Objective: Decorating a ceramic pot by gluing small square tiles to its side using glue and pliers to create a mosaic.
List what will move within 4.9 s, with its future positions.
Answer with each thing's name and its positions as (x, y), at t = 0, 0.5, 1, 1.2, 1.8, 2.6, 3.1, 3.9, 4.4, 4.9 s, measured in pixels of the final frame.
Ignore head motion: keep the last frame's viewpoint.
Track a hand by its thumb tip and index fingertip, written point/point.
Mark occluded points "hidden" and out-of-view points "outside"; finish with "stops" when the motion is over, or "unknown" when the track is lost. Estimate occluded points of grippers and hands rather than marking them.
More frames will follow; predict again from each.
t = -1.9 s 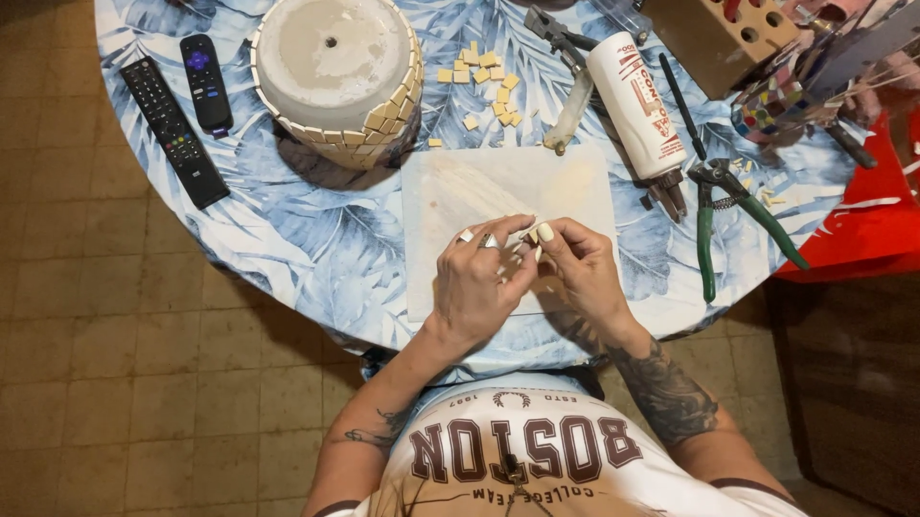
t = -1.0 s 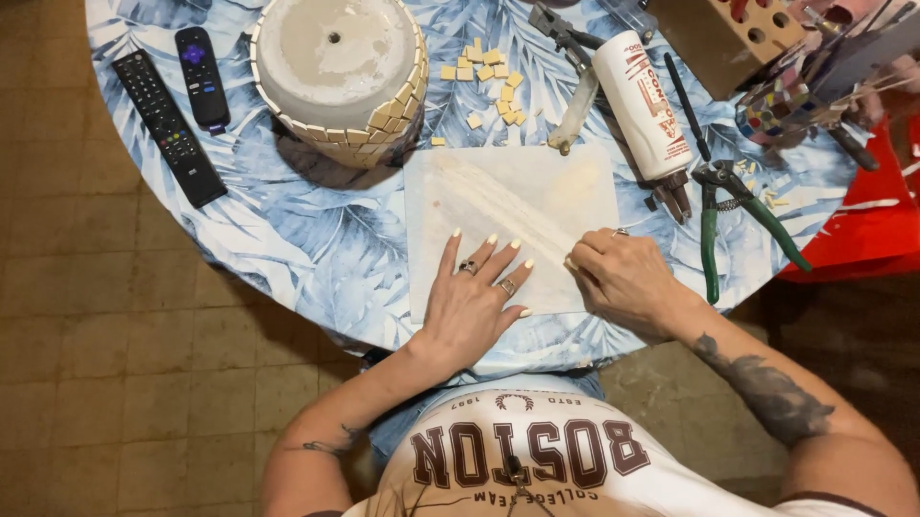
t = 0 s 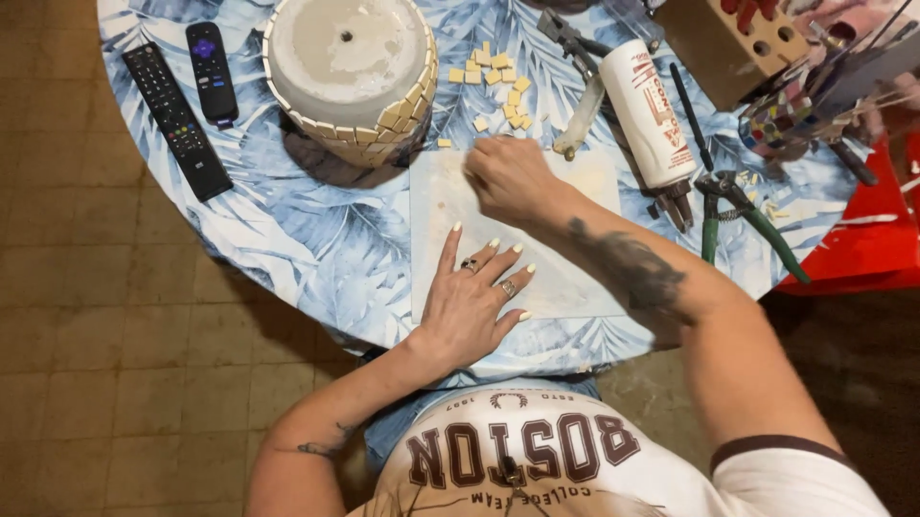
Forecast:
small yellow mosaic tile: hidden hidden hidden hidden (555, 244) (554, 248) (552, 251) (551, 261) (553, 266) hidden
left hand: (527, 311)/(529, 272) (525, 310)/(530, 271) (523, 313)/(529, 275) (533, 303)/(534, 266) (539, 264)/(549, 234) (540, 262)/(551, 241) (548, 267)/(551, 240) (547, 279)/(551, 252) (552, 274)/(554, 252) (548, 292)/(536, 268)
right hand: (469, 174)/(482, 179) (541, 240)/(556, 243) (586, 275)/(598, 280) (576, 274)/(584, 285) (566, 239)/(555, 268) (570, 246)/(549, 285) (564, 245)/(538, 267) (565, 260)/(542, 294) (565, 257)/(559, 298) (566, 255)/(572, 274)

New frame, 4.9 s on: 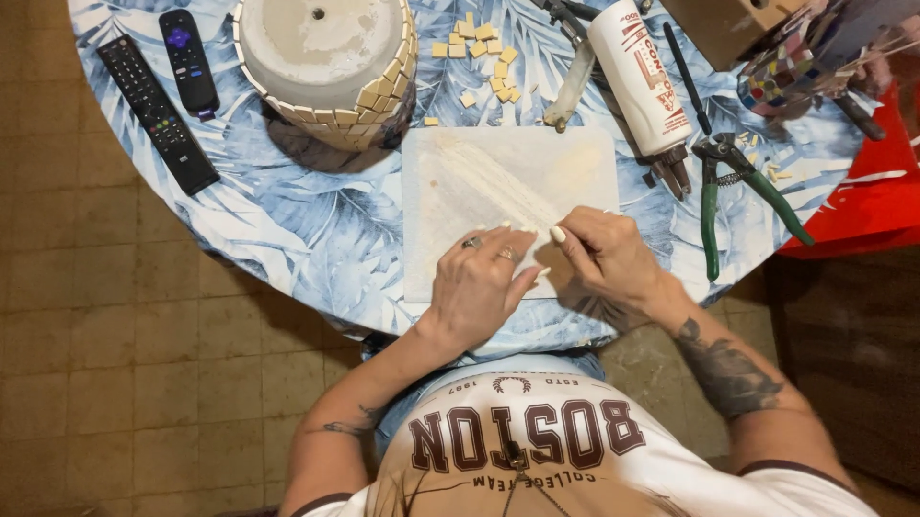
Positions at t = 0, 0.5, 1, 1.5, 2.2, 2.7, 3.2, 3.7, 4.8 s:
left hand: (540, 268)/(527, 244) (543, 314)/(531, 256) (542, 337)/(530, 257) (544, 338)/(535, 258) (537, 243)/(544, 197) (534, 246)/(535, 205) (518, 277)/(526, 245) (536, 279)/(532, 241) (536, 231)/(544, 212)
right hand: (557, 229)/(565, 249) (550, 242)/(562, 244) (521, 221)/(534, 219) (460, 160)/(474, 170) (553, 209)/(552, 238) (547, 215)/(551, 238) (500, 177)/(514, 180) (599, 258)/(608, 257) (555, 219)/(528, 249)

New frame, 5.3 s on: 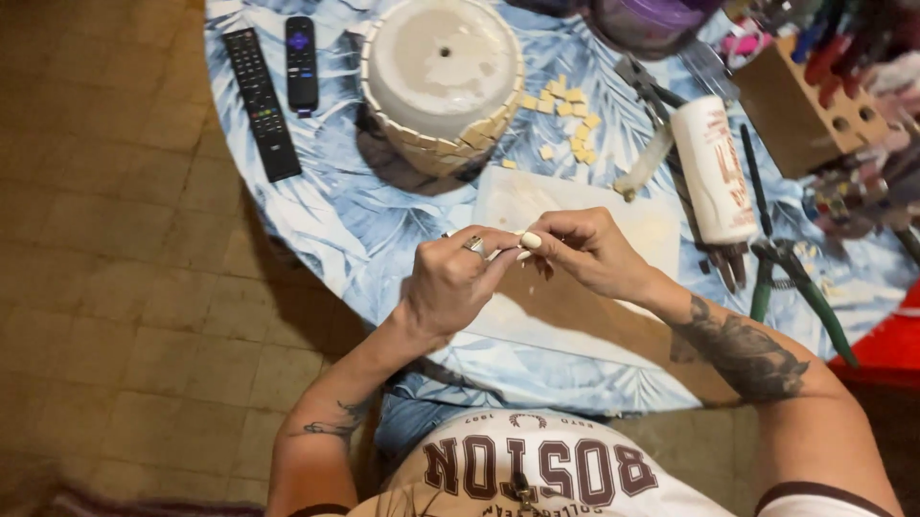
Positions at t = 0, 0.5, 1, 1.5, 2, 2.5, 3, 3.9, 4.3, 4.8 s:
small yellow mosaic tile: (520, 241) (477, 176) (451, 132) (450, 128) (459, 127) (471, 130) (474, 130) (456, 138) stops
left hand: (513, 252)/(514, 250) (468, 178)/(476, 174) (435, 150)/(435, 140) (437, 139)/(439, 133) (442, 139)/(442, 133) (442, 138)/(442, 133) (444, 140)/(441, 133) (417, 151)/(415, 130) (422, 174)/(421, 157) (427, 181)/(424, 163)
right hand: (525, 239)/(525, 260) (488, 176)/(482, 172) (480, 125)/(471, 131) (478, 121)/(463, 127) (479, 123)/(462, 118) (474, 129)/(482, 114) (489, 131)/(499, 119) (456, 130)/(461, 133) (458, 133)/(457, 143) (458, 134)/(457, 142)

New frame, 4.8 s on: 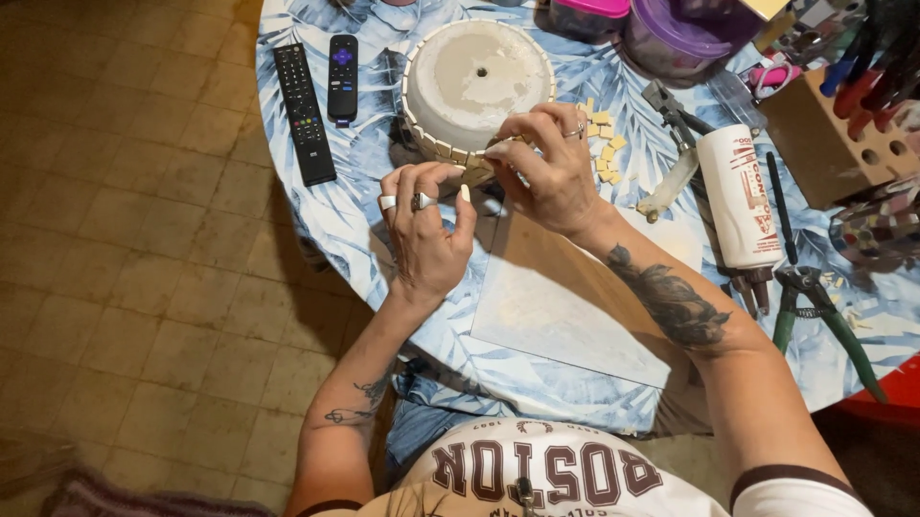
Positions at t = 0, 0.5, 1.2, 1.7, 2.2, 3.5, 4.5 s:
small yellow mosaic tile: (489, 152) (496, 160) (590, 257) (597, 251) (605, 254) (608, 257) (570, 247)
white glue bottle with red lettering: (739, 203) (739, 203) (739, 203) (819, 135) (860, 177) (840, 192) (748, 192)
left hand: (461, 191)/(461, 174) (478, 206)/(478, 192) (597, 263)/(595, 252) (598, 257)/(594, 248) (614, 260)/(601, 248) (611, 262)/(599, 253) (567, 249)/(568, 244)
right hand: (493, 148)/(492, 155) (501, 155)/(498, 166) (694, 205)/(743, 168) (772, 173)/(811, 134) (830, 215)/(894, 150) (792, 221)/(901, 177) (731, 229)/(773, 194)

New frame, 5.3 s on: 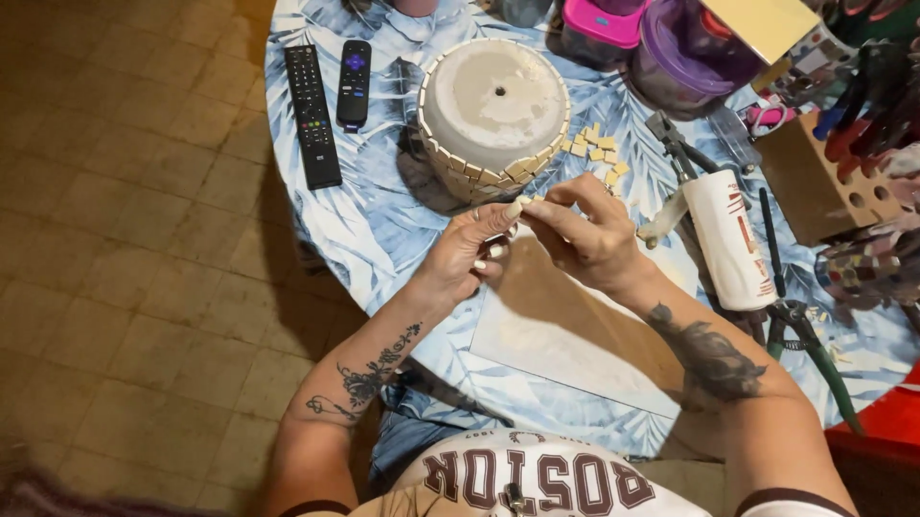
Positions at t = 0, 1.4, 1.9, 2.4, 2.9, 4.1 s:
small yellow mosaic tile: (522, 203) (502, 167) (512, 164) stops
left hand: (517, 204)/(521, 213) (489, 217)/(483, 187) stops
right hand: (531, 207)/(529, 209) (510, 171)/(509, 173) (505, 156)/(536, 151) (507, 160)/(542, 143) (557, 165)/(552, 142) (512, 202)/(503, 167)

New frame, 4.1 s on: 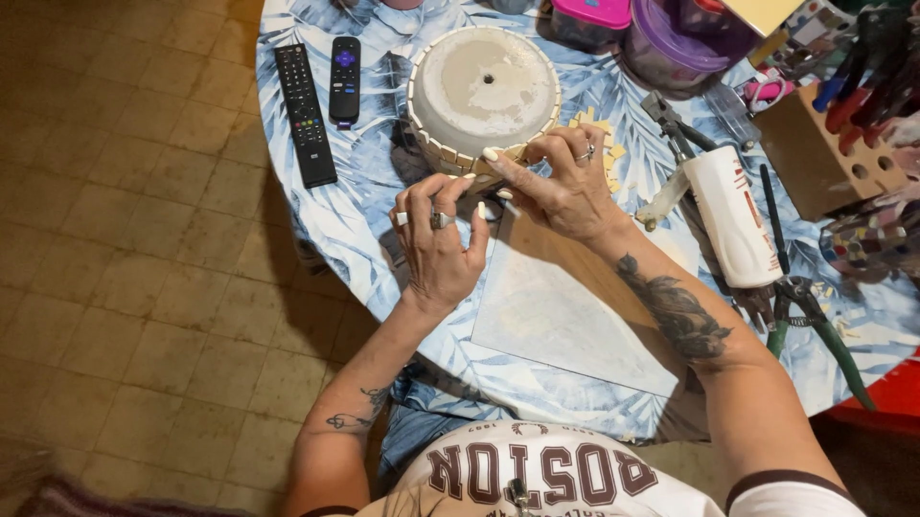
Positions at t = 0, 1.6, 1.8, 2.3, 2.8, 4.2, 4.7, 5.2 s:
long thin wooden skewer: hidden hidden (756, 175) (750, 174) (702, 105) (690, 71) (691, 84) (689, 89)
left hand: (477, 209)/(472, 180) (545, 249)/(535, 216) (549, 240)/(541, 222) (554, 221)/(548, 211) (511, 174)/(426, 118) (496, 147)/(411, 88) stops
right hand: (503, 191)/(493, 157) (883, 230)/(899, 228) (837, 157)/(803, 165) (805, 153)/(768, 171) (578, 123)/(561, 123) (537, 120)/(522, 130) (533, 124)/(525, 132) (527, 126)/(518, 132)

